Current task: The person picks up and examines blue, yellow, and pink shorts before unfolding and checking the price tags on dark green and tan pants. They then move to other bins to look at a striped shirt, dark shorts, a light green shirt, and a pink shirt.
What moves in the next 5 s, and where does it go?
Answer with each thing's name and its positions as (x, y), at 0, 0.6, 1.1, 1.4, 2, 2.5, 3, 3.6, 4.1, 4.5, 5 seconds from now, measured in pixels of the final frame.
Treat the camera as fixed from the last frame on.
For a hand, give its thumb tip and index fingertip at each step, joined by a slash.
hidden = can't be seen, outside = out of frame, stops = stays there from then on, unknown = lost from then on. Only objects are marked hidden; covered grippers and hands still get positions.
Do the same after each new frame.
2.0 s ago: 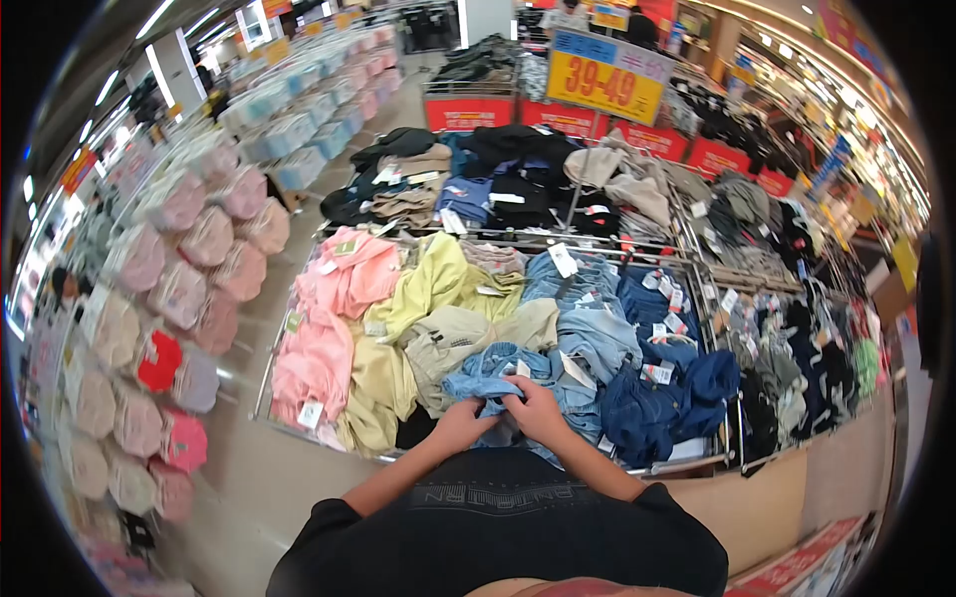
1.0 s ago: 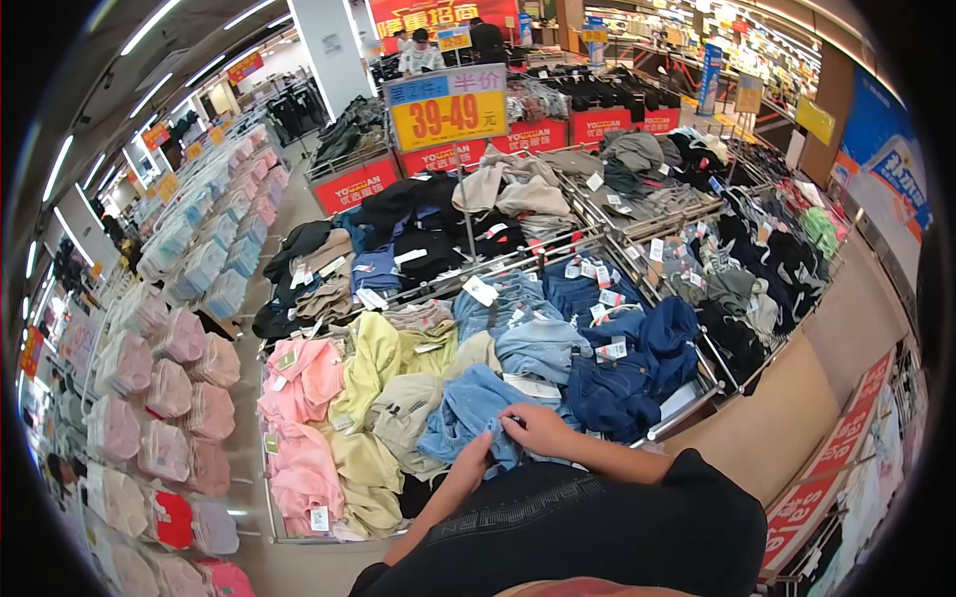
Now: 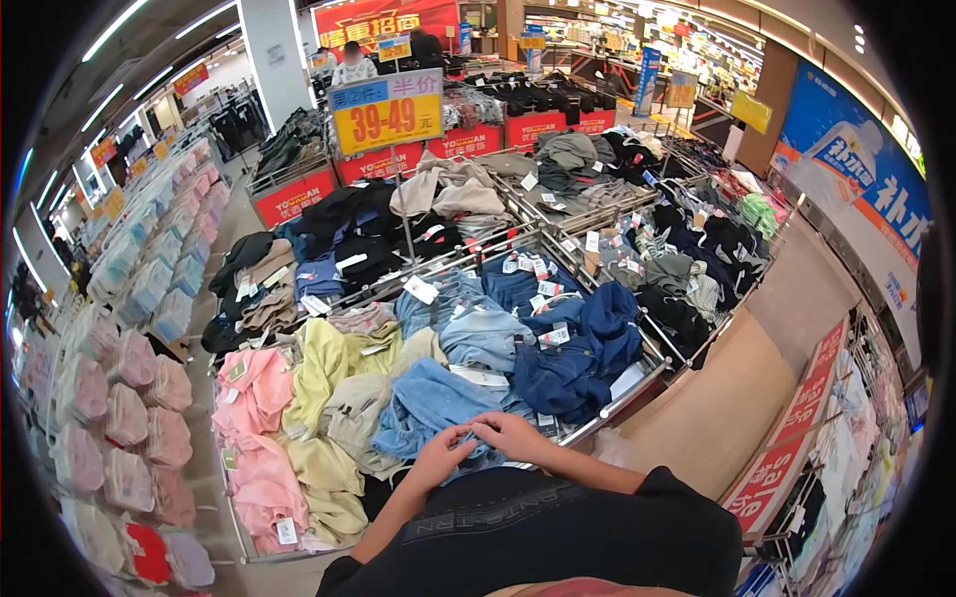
light blue denim shorts: (433, 410) (403, 424) (384, 429) (389, 427) (394, 420) (387, 421) (375, 424) (360, 436) (386, 433) (381, 435) (374, 446)
left hand: (474, 443)/(474, 431) (405, 478)/(418, 465) (383, 460)/(386, 460) (382, 461)/(384, 462) (387, 464)/(384, 462) (378, 460)/(381, 454) (367, 458)/(379, 451) (258, 445)/(264, 431) (381, 461)/(387, 447) (371, 443)/(389, 443) (351, 443)/(362, 433)
right hand: (476, 429)/(471, 424) (415, 459)/(413, 454) (377, 487)/(381, 462) (387, 481)/(404, 471) (424, 454)/(422, 438) (414, 446)/(397, 429) (373, 485)/(372, 467) (435, 430)/(436, 425) (408, 412)/(399, 416) (382, 445)/(394, 447) (382, 450)/(395, 445)

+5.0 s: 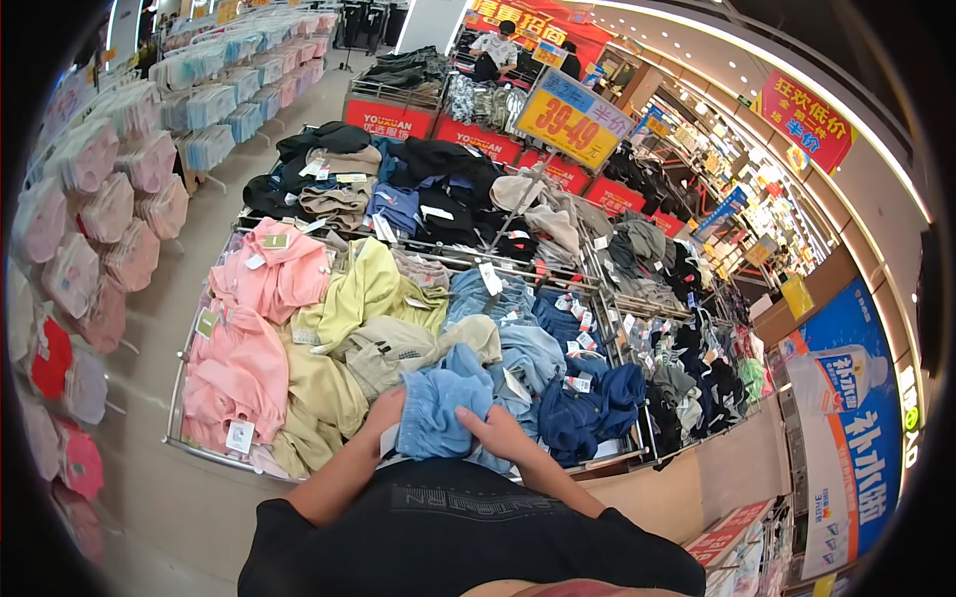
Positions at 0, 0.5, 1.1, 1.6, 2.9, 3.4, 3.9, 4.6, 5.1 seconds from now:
light blue denim shorts: (442, 406) (449, 392) (453, 396) (436, 403) (405, 391) (437, 396) (430, 398) (418, 400) (377, 423)
left hand: (420, 392)/(430, 386) (444, 413)/(440, 406) (426, 403)/(429, 381) (395, 403)/(405, 380) (339, 372)/(342, 358) (426, 406)/(435, 394) (408, 401)/(417, 384) (393, 376)/(410, 373) (339, 385)/(357, 378)
right hand: (459, 415)/(459, 413) (446, 434)/(451, 402) (459, 436)/(451, 425) (469, 431)/(457, 414) (447, 431)/(435, 412) (433, 434)/(439, 392) (453, 432)/(448, 397) (436, 435)/(441, 393) (443, 447)/(439, 433)

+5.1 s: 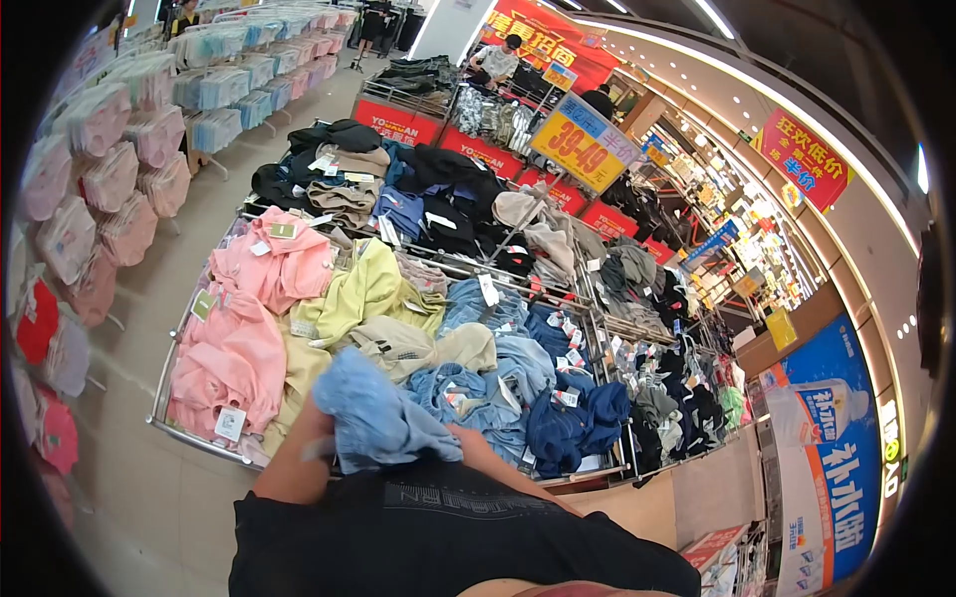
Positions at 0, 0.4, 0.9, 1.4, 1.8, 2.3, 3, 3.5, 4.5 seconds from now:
light blue denim shorts: (381, 418) (415, 390) (405, 382) (403, 382) (399, 379) (399, 378) (393, 379) (394, 380) (400, 381)
left hand: (354, 375)/(372, 370) (355, 339)/(346, 331) (437, 423)/(434, 393) (448, 441)/(449, 393) (426, 429)/(438, 388) (416, 422)/(438, 390) (428, 420)/(423, 415) (422, 413)/(420, 400) (403, 409)/(409, 396)
right hand: (440, 447)/(436, 434) (467, 419)/(454, 417) (455, 406)/(440, 403) (456, 409)/(444, 401) (441, 426)/(434, 407) (436, 424)/(438, 416) (436, 423)/(437, 424) (436, 429)/(436, 419) (445, 421)/(444, 420)

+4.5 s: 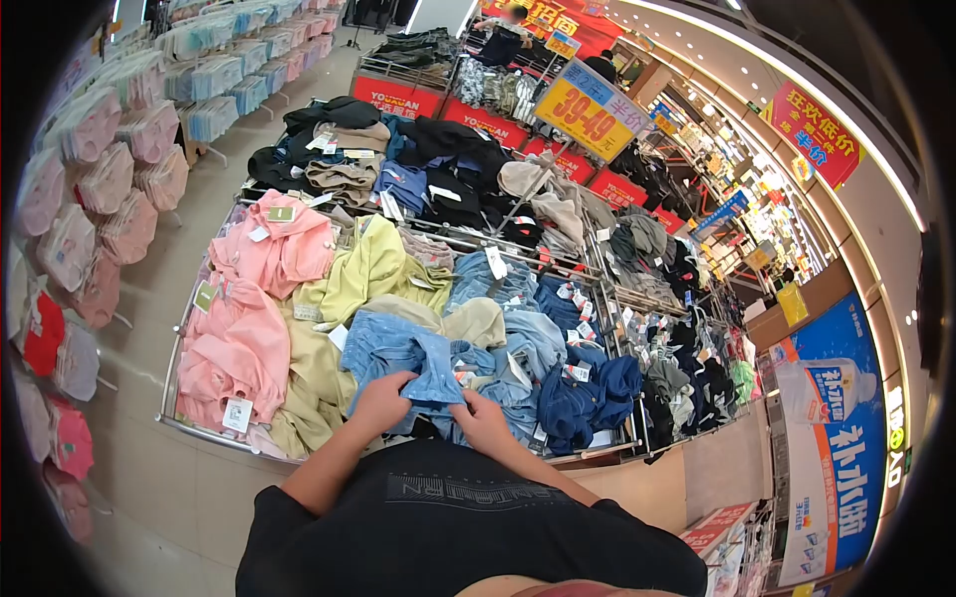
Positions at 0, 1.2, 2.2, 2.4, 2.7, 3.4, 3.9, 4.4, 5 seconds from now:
light blue denim shorts: (403, 366) (427, 429) (495, 369) (480, 365) (489, 374) stops
pale yellow shorts: (315, 384) (315, 384) (315, 384) (315, 384) (329, 379) (400, 421) (424, 425) (503, 411) (435, 353)
left hand: (408, 393)/(415, 378) (435, 438)/(448, 440) (357, 379)/(339, 353) (338, 401)/(324, 375) (325, 386)/(319, 387) (468, 442)/(461, 454) (464, 451)/(470, 399) (406, 405)/(403, 396) (412, 362)/(400, 339)
right hand: (452, 405)/(452, 403) (441, 424)/(431, 398) (564, 359)/(560, 343) (533, 364)/(544, 344) (479, 392)/(483, 370) (442, 423)/(428, 420) (470, 404)/(455, 400) (597, 372)/(579, 370) (488, 390)/(498, 359)

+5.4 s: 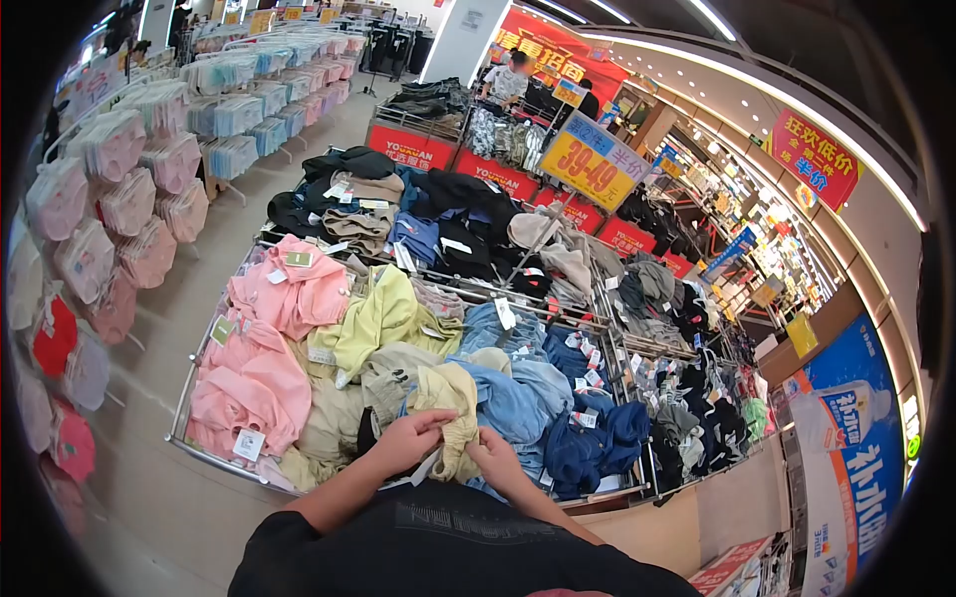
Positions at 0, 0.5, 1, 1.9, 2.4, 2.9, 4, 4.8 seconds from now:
pale yellow shorts: (445, 415) (438, 412) (427, 420) (412, 412) (422, 433) (515, 387) (458, 386) (458, 386)
left hand: (444, 432)/(456, 417) (437, 442)/(432, 431) (449, 466)/(454, 439) (331, 400)/(340, 380) (448, 469)/(470, 460) (409, 478)/(409, 463) (236, 427)/(220, 396) (274, 415)/(280, 398)
right hand: (467, 445)/(461, 433) (463, 446)/(467, 423) (461, 459)/(455, 442) (506, 444)/(493, 425) (437, 478)/(433, 455) (515, 415)/(520, 392) (318, 461)/(321, 458) (284, 441)/(290, 424)

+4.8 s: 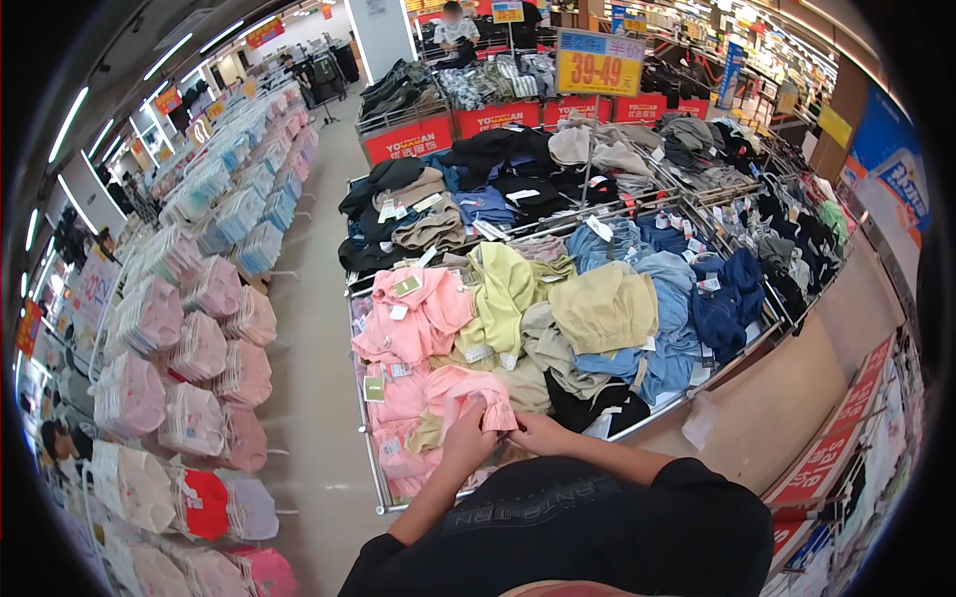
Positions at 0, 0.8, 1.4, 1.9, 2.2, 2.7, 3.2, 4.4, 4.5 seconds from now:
pink shorts: (456, 406) (595, 349) (582, 357) (619, 360) (579, 357) (608, 351) (635, 337) (623, 335) (621, 335)
left hand: (494, 423)/(489, 406) (522, 379)/(512, 355) (542, 349)/(537, 333) (599, 363)/(600, 346) (538, 354)/(533, 328) (550, 370)/(539, 342) (610, 383)/(598, 372) (607, 379)/(587, 361) (598, 376)/(585, 360)
right hand: (508, 439)/(502, 422) (622, 351)/(609, 337) (599, 359)/(591, 320) (595, 385)/(582, 377) (599, 357)/(591, 357) (614, 344)/(603, 343) (629, 331)/(613, 331) (605, 359)/(594, 361) (603, 363)/(593, 362)

